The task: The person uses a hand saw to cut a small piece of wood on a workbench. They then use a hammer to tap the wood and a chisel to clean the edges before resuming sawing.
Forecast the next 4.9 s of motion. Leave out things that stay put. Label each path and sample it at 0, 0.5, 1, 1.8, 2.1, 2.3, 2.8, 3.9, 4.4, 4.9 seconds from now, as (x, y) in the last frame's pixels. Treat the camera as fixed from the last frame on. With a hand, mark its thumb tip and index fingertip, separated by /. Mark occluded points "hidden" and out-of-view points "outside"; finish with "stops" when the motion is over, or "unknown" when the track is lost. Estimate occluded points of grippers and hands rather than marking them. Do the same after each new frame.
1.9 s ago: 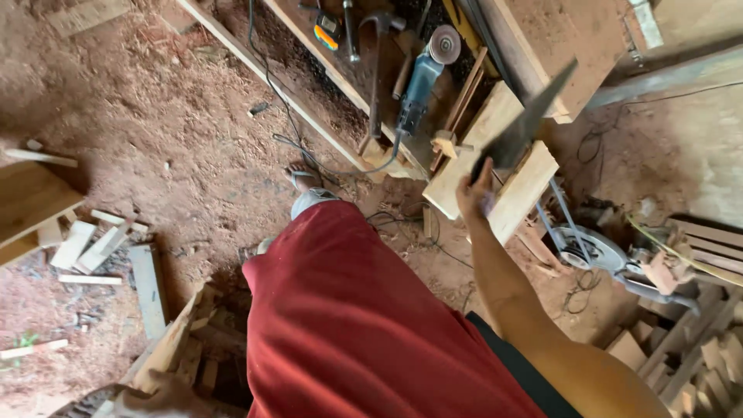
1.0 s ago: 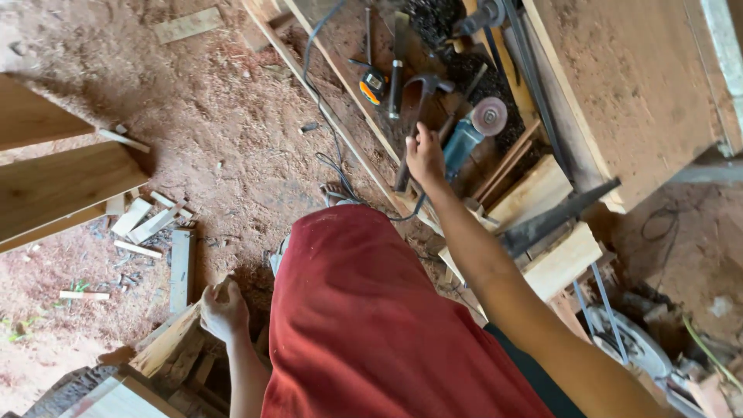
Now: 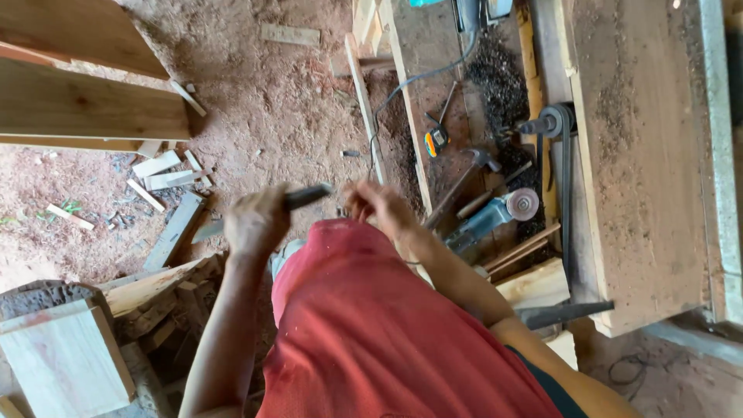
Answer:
black-handled chisel: (265, 209) (191, 348) (92, 365) (75, 345) outside outside outside outside outside outside
claw hammer: (462, 180) (470, 220) (420, 201) (209, 264) (209, 249) (189, 238) (157, 240) outside outside outside
left hand: (286, 200)/(285, 189) (208, 324)/(199, 331) (111, 339)/(75, 339) (98, 332)/(69, 325) outside outside outside outside outside outside
right hand: (364, 183)/(356, 194) (457, 205)/(466, 203) (424, 181)/(425, 190) (203, 286)/(208, 284) (199, 267)/(207, 270) (181, 255)/(188, 258) (143, 255)/(147, 254) outside outside outside

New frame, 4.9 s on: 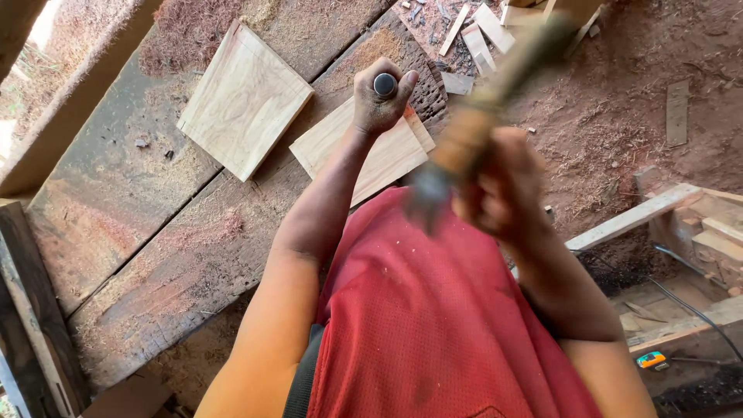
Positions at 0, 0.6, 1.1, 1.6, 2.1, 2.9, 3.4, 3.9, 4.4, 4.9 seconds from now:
black-handled chisel: (384, 86) (381, 84) (390, 102) (379, 97) (395, 121) (399, 119) (403, 125) (406, 131) (411, 141) (415, 151)
claw hammer: (478, 151) (492, 128) (515, 180) (492, 135) (516, 168) (507, 157) (446, 177) (512, 170) (456, 190) (518, 187)
left hand: (410, 75)/(399, 88) (415, 71)/(400, 85) (420, 89)/(404, 103) (413, 80)/(402, 94) (425, 107)/(412, 120) (428, 106)/(416, 119) (432, 128)/(423, 133) (436, 118)/(423, 132) (443, 138)/(427, 147) (442, 136)/(428, 149)
right hand: (475, 153)/(471, 131) (479, 157)/(503, 119) (477, 197)/(496, 173) (470, 161)/(499, 124) (486, 200)/(518, 157) (481, 184)/(505, 149) (439, 192)/(433, 172) (483, 199)/(512, 164) (445, 202)/(449, 171) (490, 212)/(518, 181)

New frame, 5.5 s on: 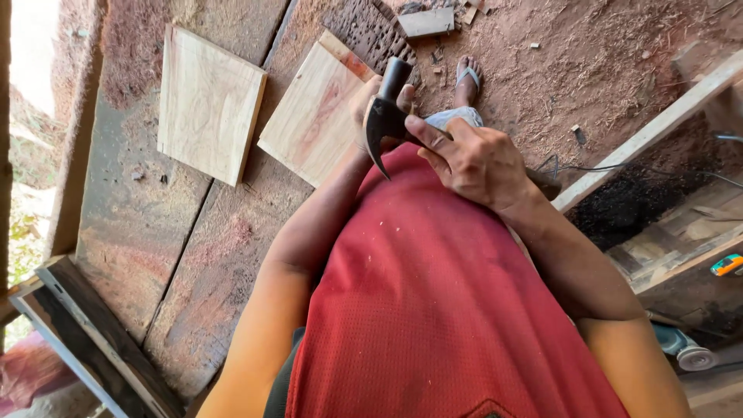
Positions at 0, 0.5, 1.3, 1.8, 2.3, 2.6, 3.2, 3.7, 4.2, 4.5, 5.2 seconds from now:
black-handled chisel: (371, 104) (373, 109) (334, 20) (373, 109) (504, 181) (591, 215) (511, 133) (481, 108) (462, 103) (468, 92) (466, 97)
claw hammer: (412, 131) (467, 114) (549, 195) (630, 324) (687, 315) (723, 351) hidden hidden hidden hidden hidden
wooden board with red streak: (329, 110) (329, 110) (329, 110) (329, 110) (329, 110) (329, 110) (329, 110) (345, 95) (339, 88) (344, 90) (345, 94)
left hand: (408, 91)/(399, 91) (401, 81)/(390, 98) (342, 46)/(315, 40) (380, 122)/(374, 102) (520, 189)/(515, 167) (584, 224)/(585, 214) (383, 131)/(370, 124) (359, 104)/(304, 114) (341, 84)/(310, 93) (346, 72)/(312, 92) (347, 71)/(312, 90)
right hand: (420, 151)/(411, 117) (463, 155)/(477, 108) (527, 190)/(545, 179) (624, 295)/(627, 295) (655, 295)/(659, 308) (672, 256)/(700, 245) (522, 172)/(523, 139) (489, 144)/(489, 113) (484, 140)/(483, 104) (501, 123)/(499, 93) (492, 120)/(486, 94)

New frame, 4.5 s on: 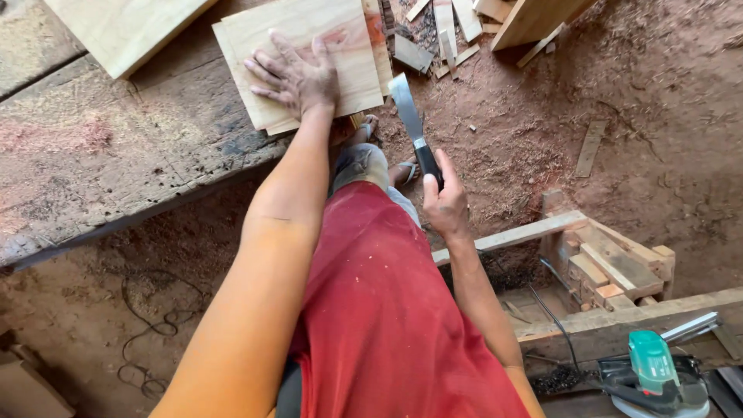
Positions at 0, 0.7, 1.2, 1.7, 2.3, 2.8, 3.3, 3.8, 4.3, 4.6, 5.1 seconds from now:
black-handled chisel: (417, 136) (412, 139) (404, 130) (401, 116) (383, 43) (413, 29) (481, 209) (471, 244) (448, 272) (440, 268) (402, 248)
wooden board with red streak: (304, 58) (303, 62) (305, 61) (303, 53) (304, 54) (308, 54) (313, 56) (312, 65) (305, 71) (300, 74) (295, 70)
left hand: (317, 42)/(269, 36) (318, 41)/(271, 35) (319, 39)/(273, 34) (320, 39)/(271, 31) (322, 37)/(273, 33) (320, 39)/(274, 35) (315, 74)/outside (314, 141)/(317, 91) (295, 165)/(287, 144) (278, 140)/(256, 113) (329, 72)/(321, 27)
right hand: (430, 178)/(440, 152) (424, 171)/(428, 146) (411, 169)/(418, 143) (405, 150)/(413, 126) (386, 89)/(391, 60) (403, 78)/(420, 46) (465, 230)/(484, 218) (461, 268)/(464, 265) (443, 288)/(444, 281) (433, 284)/(427, 284) (391, 268)/(391, 262)

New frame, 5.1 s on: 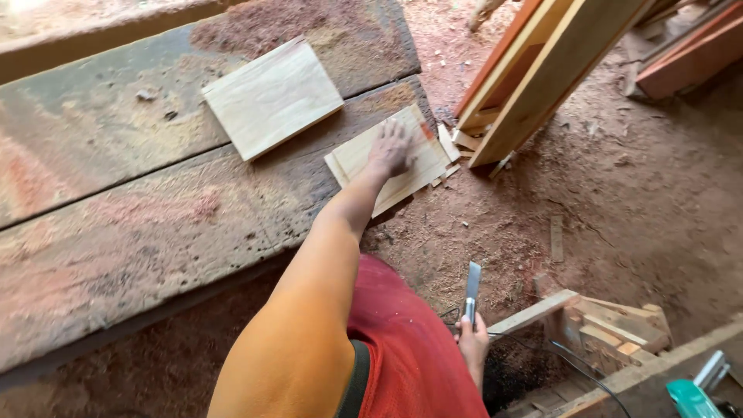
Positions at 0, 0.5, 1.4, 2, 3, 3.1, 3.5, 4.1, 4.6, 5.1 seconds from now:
black-handled chisel: (471, 297) (457, 302) (449, 279) (444, 345) (458, 375) (463, 373) (549, 390) outside outside hidden
wooden board with red streak: (389, 160) (359, 170) (161, 227) stops
plain pale wooden board: (272, 98) (272, 98) (276, 95) (304, 128) (395, 152) (393, 149) (456, 201) stops
left hand: (417, 159)/(412, 134) (406, 204)/(413, 160) (256, 103)/(217, 92) (324, 126)/(279, 95) (399, 140)/(367, 108) (397, 142)/(363, 105) (400, 254)/(392, 233) (437, 262)/(426, 251) (436, 278)/(425, 263) (436, 275)/(428, 259)
right hand: (465, 317)/(462, 313) (449, 320)/(448, 318) (443, 301)/(443, 298) (435, 360)/(444, 360) (445, 384)/(440, 381) (451, 385)/(449, 385) (529, 408)/(540, 409) outside outside outside

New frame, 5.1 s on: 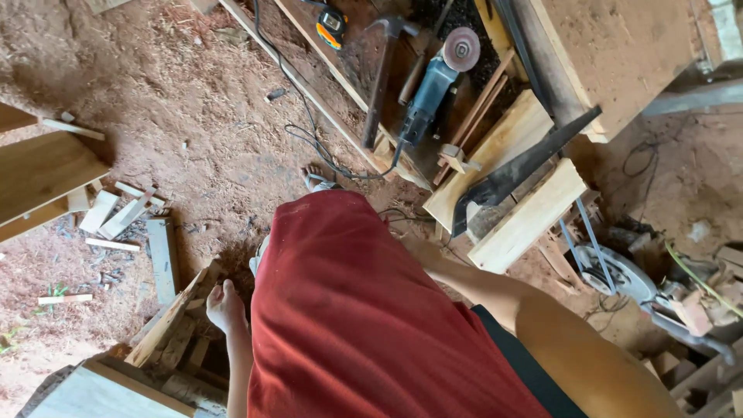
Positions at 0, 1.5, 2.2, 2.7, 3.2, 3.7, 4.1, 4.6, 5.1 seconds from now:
hand saw: (520, 167) (547, 170) outside (33, 405) (44, 389) (54, 380) (70, 363) (74, 356) (67, 362)
plain pale wooden board: (104, 395) (104, 395) outside outside outside outside stops
left hand: (226, 279)/(216, 286) (211, 287)/(213, 288) (118, 364)/(92, 383) (61, 391)/(73, 389) (44, 395)/(60, 398) (35, 403)/(54, 404) stops
right hand: (400, 253)/(394, 242) (512, 146)/(516, 153) (78, 367)/(87, 360) (90, 366)/(100, 355) (85, 361)/(81, 348) (91, 354)/(81, 337) (109, 339)/(103, 324) (116, 332)/(106, 316) (105, 337)/(98, 321)

